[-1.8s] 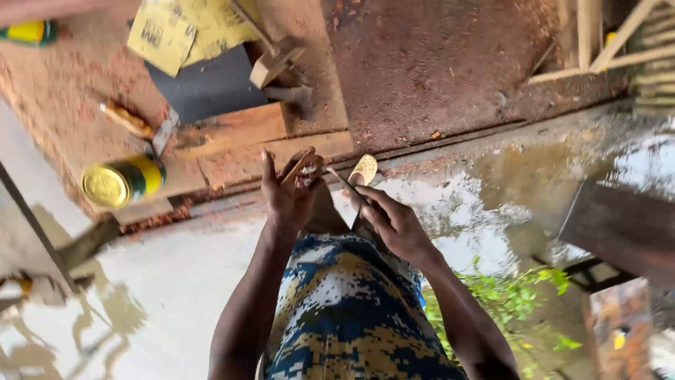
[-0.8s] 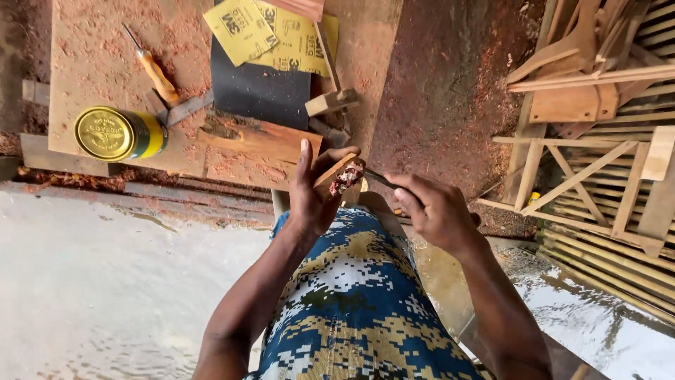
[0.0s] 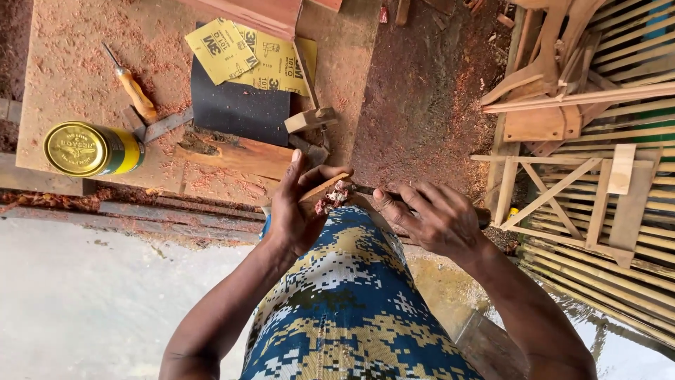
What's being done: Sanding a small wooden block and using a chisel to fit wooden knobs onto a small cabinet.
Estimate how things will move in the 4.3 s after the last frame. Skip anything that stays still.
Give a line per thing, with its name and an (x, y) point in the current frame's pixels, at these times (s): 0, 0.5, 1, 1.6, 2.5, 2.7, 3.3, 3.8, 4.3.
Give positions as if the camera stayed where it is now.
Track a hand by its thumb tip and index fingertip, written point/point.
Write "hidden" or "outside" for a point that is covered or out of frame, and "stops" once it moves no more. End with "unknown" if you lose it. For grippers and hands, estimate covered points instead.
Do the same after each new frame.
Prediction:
small wooden block: (326, 193) (325, 212) (326, 191) (323, 187) (334, 175) (336, 176) (324, 169) (340, 166) (367, 173)
chisel with long brown wooden handle: (420, 203) (408, 223) (418, 215) (442, 205) (380, 218) (382, 220) (397, 207) (398, 215) (424, 235)
lump of white glue and red sawdust paste: (334, 196) (332, 216) (333, 196) (332, 194) (338, 175) (341, 177) (329, 166) (346, 163) (371, 174)
left hand: (301, 155)/(342, 168) (301, 174)/(348, 193) (303, 146)/(348, 171) (302, 150)/(340, 172) (301, 147)/(343, 146) (315, 152)/(336, 152) (286, 145)/(325, 130) (316, 143)/(347, 134) (352, 142)/(379, 137)
right hand: (402, 207)/(378, 196) (395, 226)/(374, 216) (400, 215)/(370, 204) (407, 205)/(383, 191) (366, 209)/(359, 219) (373, 211)/(366, 222) (392, 212)/(387, 202) (383, 209)/(376, 194) (404, 225)/(397, 205)

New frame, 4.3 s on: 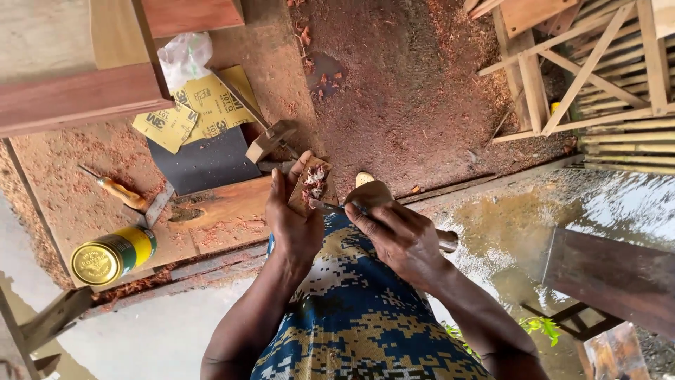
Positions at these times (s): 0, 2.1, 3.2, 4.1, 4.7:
small wooden block: (310, 186) (305, 123) (302, 151) (321, 168) (319, 165)
chisel with long brown wooden handle: (388, 224) (361, 184) (358, 194) (379, 197) (377, 194)
lump of white glue and red sawdust paste: (314, 185) (301, 122) (299, 151) (324, 168) (323, 167)
left hand: (279, 165)/(306, 145) (316, 142)/(318, 126) (320, 155)/(313, 129) (323, 167)/(311, 146) (316, 169)/(305, 137)
right hand: (366, 220)/(346, 207) (361, 199)/(370, 182) (362, 205)/(362, 195) (376, 197)/(372, 192) (376, 193)/(364, 192)

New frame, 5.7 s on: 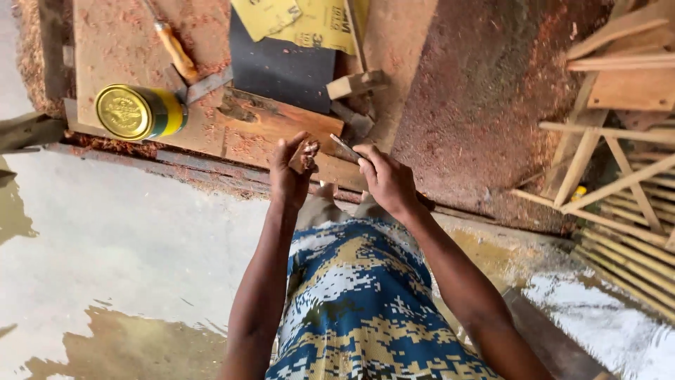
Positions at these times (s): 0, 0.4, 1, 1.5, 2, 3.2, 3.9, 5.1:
small wooden block: (302, 155) (299, 146) (307, 149) (292, 151) (273, 156) (282, 160) (290, 157) (289, 162)
chisel with long brown wooden handle: (380, 171) (360, 161) (359, 178) (358, 193) (345, 155) (367, 152) (363, 171) (371, 167)
lump of white glue and red sawdust paste: (309, 155) (304, 145) (311, 151) (310, 142) (309, 131) (310, 136) stops
left hand: (281, 139)/(303, 133) (275, 132)/(300, 124) (281, 145)/(301, 131) (260, 144)/(287, 127) (240, 148)/(267, 131) (254, 157)/(275, 142) (264, 155)/(281, 138) (262, 160)/(276, 148)
right hand: (363, 160)/(355, 148) (348, 154)/(335, 141) (342, 170)/(328, 157) (346, 172)/(337, 160) (340, 152)/(328, 143) (349, 152)/(329, 142) (326, 176)/(317, 167) (333, 171)/(331, 174)

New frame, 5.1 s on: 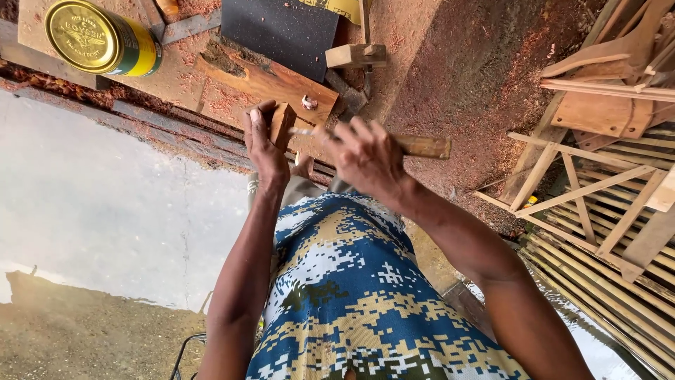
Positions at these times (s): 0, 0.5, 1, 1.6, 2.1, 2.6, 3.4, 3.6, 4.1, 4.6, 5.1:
small wooden block: (282, 125) (281, 127) (281, 130) (268, 124) (279, 124) (246, 123) (237, 106) (237, 105) (218, 100) stops
chisel with long brown wooden handle: (371, 140) (367, 151) (375, 127) (374, 130) (365, 131) (378, 123) (370, 133) (354, 131) (363, 136) (363, 130) (361, 123)
left hand: (252, 117)/(269, 107) (248, 120)/(267, 108) (249, 120)/(272, 112) (242, 128)/(271, 108) (258, 134)/(286, 114) (223, 126)/(242, 114) (221, 105)/(226, 106) (225, 105)/(229, 105) (284, 106)/(278, 64) (273, 100)/(284, 63) (274, 98)/(283, 62)
right hand: (331, 139)/(328, 142) (324, 152)/(321, 153) (334, 125)/(324, 124) (335, 129)/(319, 122) (328, 129)/(314, 121) (351, 113)/(338, 105) (354, 130)/(334, 116) (350, 131)/(333, 118) (345, 131)/(333, 115) (346, 123)/(337, 109) (340, 116)/(331, 104)

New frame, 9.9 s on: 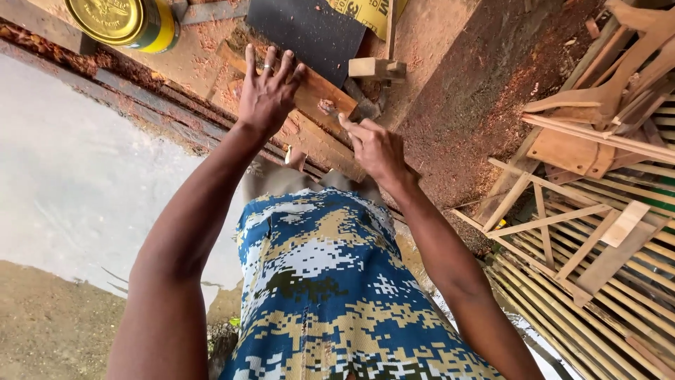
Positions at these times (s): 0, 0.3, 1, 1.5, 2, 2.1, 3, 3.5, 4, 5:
right hand: (352, 133)/(345, 118) (359, 133)/(353, 121) (350, 137)/(346, 121) (354, 146)/(350, 129) (349, 140)/(341, 125) (352, 144)/(346, 131) (350, 141)/(344, 125) (355, 143)/(350, 126) (350, 137)/(343, 121) (353, 141)/(345, 124)

